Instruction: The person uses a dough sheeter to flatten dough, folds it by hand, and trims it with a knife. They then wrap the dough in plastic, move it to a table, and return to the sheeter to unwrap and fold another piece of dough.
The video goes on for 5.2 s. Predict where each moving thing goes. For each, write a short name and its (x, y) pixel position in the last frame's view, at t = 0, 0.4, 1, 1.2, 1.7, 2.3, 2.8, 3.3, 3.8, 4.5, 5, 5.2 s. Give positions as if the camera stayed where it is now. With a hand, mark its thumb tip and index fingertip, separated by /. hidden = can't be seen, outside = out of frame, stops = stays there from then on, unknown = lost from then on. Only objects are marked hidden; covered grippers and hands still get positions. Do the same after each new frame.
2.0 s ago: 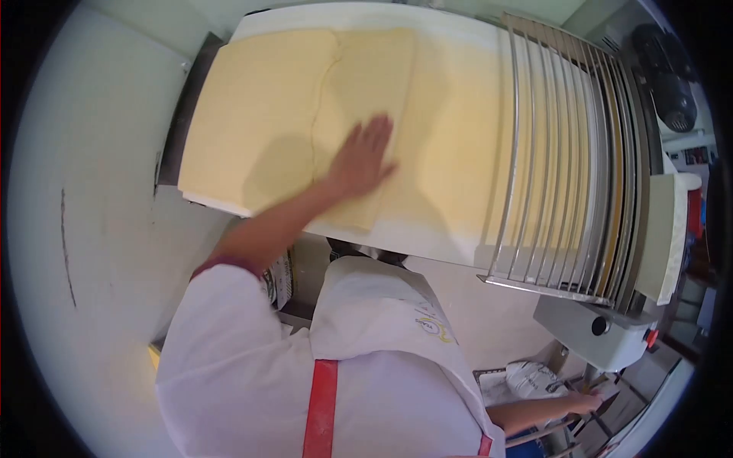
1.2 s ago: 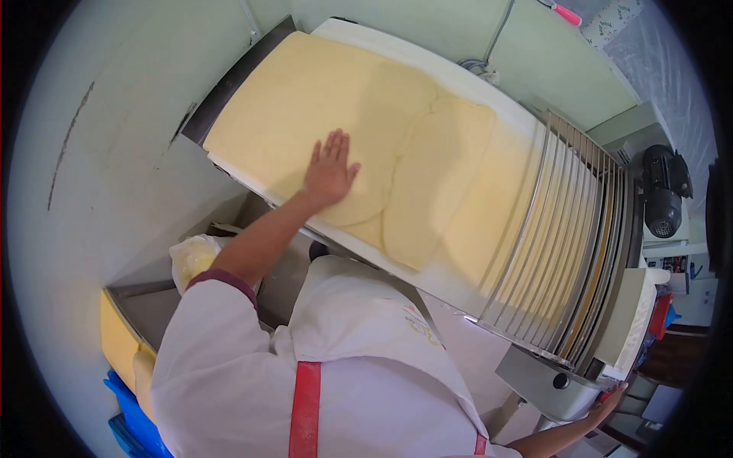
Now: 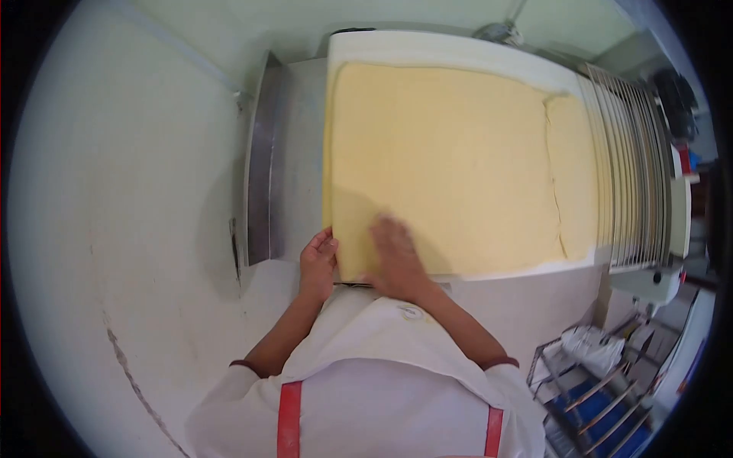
yellow dough sheet: (452, 166) (508, 195) (583, 209) (571, 188) (557, 151) (620, 148) (607, 157) (582, 175) (581, 184) (582, 185) (561, 176) (568, 166)
left hand: (340, 239)/(337, 227) (341, 186)/(347, 191) (519, 122)/(508, 114) (491, 78)/(485, 59) (506, 65)/(485, 69) (575, 50)/(559, 48) (588, 95)/(575, 89) (594, 142)/(587, 113) (592, 196)/(588, 167) (521, 197)/(510, 164) (573, 107)/(566, 88) (579, 108)/(571, 104)
right hand: (372, 269)/(381, 224) (377, 269)/(372, 239) (510, 264)/(510, 246) (514, 263)/(510, 245) (509, 248)/(503, 233) (581, 249)/(574, 226) (594, 245)/(586, 230) (687, 226)/(688, 217) (693, 224)/(691, 220) (642, 304)/(642, 297) (586, 250)/(592, 242) (589, 248)/(586, 242)

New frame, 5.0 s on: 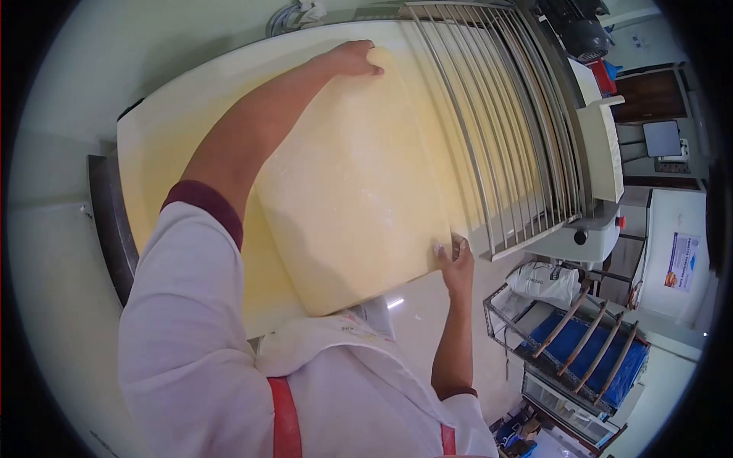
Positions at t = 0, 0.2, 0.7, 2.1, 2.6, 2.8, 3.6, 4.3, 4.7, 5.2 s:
yellow dough sheet: (357, 183) (351, 186) (345, 194) (316, 172) (325, 168) (409, 165) (622, 181) stops
left hand: (378, 73)/(370, 50) (387, 70)/(383, 66) (392, 65)/(389, 56) (295, 243)/(278, 212) (440, 200)/(427, 170) unknown
right hand: (442, 250)/(453, 235) (440, 252)/(442, 239) (445, 234)/(444, 225) (350, 227)/(357, 188) (457, 231)/(470, 202) (582, 260)/(590, 227) (614, 190)/(602, 184) (616, 198)/(608, 198) (625, 229)/(630, 226) (608, 258)/(608, 260)

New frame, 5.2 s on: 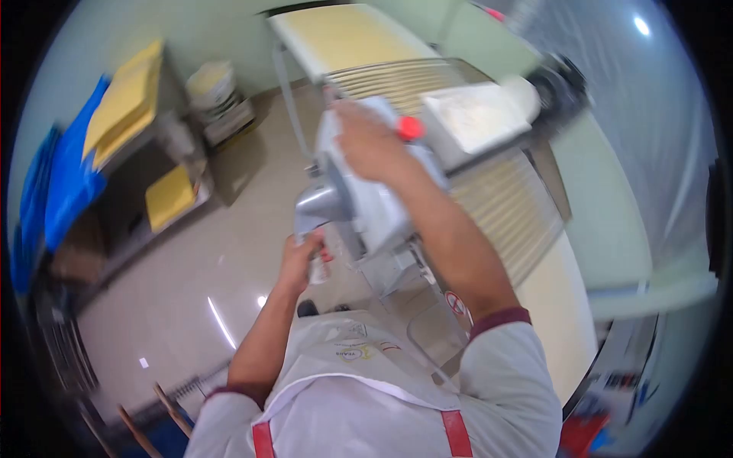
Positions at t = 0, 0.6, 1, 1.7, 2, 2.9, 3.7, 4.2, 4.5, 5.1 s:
left hand: (321, 230)/(320, 243) (327, 237)/(322, 249) (325, 237)/(323, 240) (324, 231)/(320, 240) (323, 230)/(319, 239) (321, 236)/(318, 234) (323, 223)/(317, 226) (322, 228)/(317, 230) (325, 233)/(320, 235) (318, 228)/(315, 219)
right hand: (339, 138)/(338, 111) (328, 111)/(344, 116) (325, 98)/(343, 98) (391, 207)/(400, 169) (425, 209)/(441, 177) (448, 196)/(454, 186) (359, 172)/(364, 133) (329, 134)/(336, 113) (321, 113)/(338, 111) (322, 110)/(343, 106)

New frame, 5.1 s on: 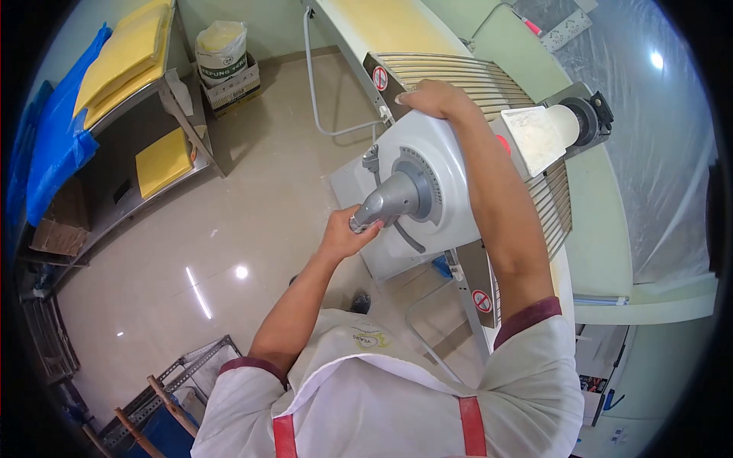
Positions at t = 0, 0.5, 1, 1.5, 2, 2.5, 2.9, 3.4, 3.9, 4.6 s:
yellow dough sheet: (556, 231) (556, 231) (545, 261) (501, 213) (409, 39) (409, 39) (409, 39) (409, 39) (409, 39) (441, 59)
left hand: (379, 225)/(373, 215) (373, 220)/(363, 217) (371, 214)/(360, 214) (378, 216)/(367, 217) (374, 216)/(363, 215) (377, 224)/(368, 223) (374, 221)/(367, 216) (375, 219)/(366, 216) (354, 203)/(356, 182) (393, 48)/(398, 39)
right hand: (402, 101)/(415, 99) (446, 179)/(455, 143) (522, 326)/(533, 325) (505, 277)/(513, 260) (538, 279)/(548, 271) (510, 214)/(495, 205) (518, 215)/(503, 205) (521, 207)/(527, 189) (521, 199)/(515, 187) (519, 231)/(515, 225)

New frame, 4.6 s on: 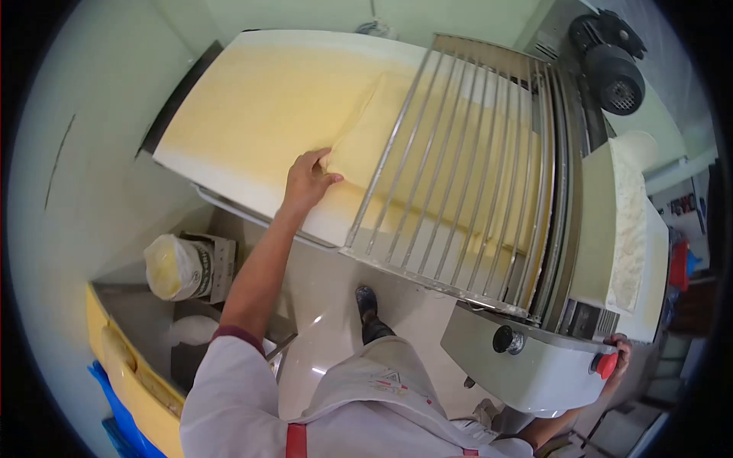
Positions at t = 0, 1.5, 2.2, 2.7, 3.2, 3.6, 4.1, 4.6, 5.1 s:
yellow dough sheet: (429, 160) (653, 298) stops
gray sheeter adjustment lever: (504, 421) (500, 402) (506, 409) (505, 412) (506, 409) (506, 410) (509, 407) (504, 418) (504, 418)
left hand: (338, 173)/(327, 151) (498, 407)/(490, 400) (506, 409)/(495, 408) (503, 410)/(492, 411) (501, 408)/(489, 410) (500, 408)/(489, 409) (499, 415)/(486, 407) (277, 389)/(275, 381) (234, 235)/(235, 224)
right hand: (621, 357)/(618, 348) (533, 426)/(538, 412) (515, 396)/(499, 366) (499, 400)/(497, 364) (554, 408)/(572, 370) (509, 428)/(505, 412) (489, 427)/(498, 378) (503, 413)/(514, 389) (553, 384)/(564, 381)

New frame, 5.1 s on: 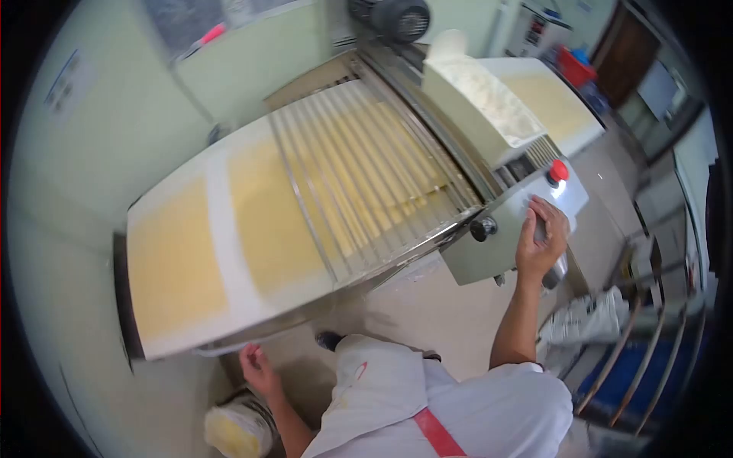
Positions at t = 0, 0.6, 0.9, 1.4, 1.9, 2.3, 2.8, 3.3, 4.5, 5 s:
yellow dough sheet: (384, 166) (384, 166) (248, 208) (177, 226) (133, 213) (238, 220) (194, 211) (194, 247) (202, 238) (168, 256)
left hand: (259, 350)/(251, 343) (258, 248)/(238, 228) (216, 253)/(219, 246) (159, 241)/(169, 244) (112, 195)/(118, 199) (221, 144)/(225, 142) (195, 221)/(190, 197) (188, 203)/(188, 193) (203, 181)/(203, 189) (139, 231)/(136, 222)
right hand: (530, 214)/(534, 205) (530, 210)/(538, 200) (268, 276)/(274, 250) (172, 292)/(163, 275) (148, 276)/(142, 258) (264, 229)/(272, 215) (579, 165)/(588, 157) (204, 271)/(212, 246) (201, 267)/(214, 264) (207, 281)/(215, 276)

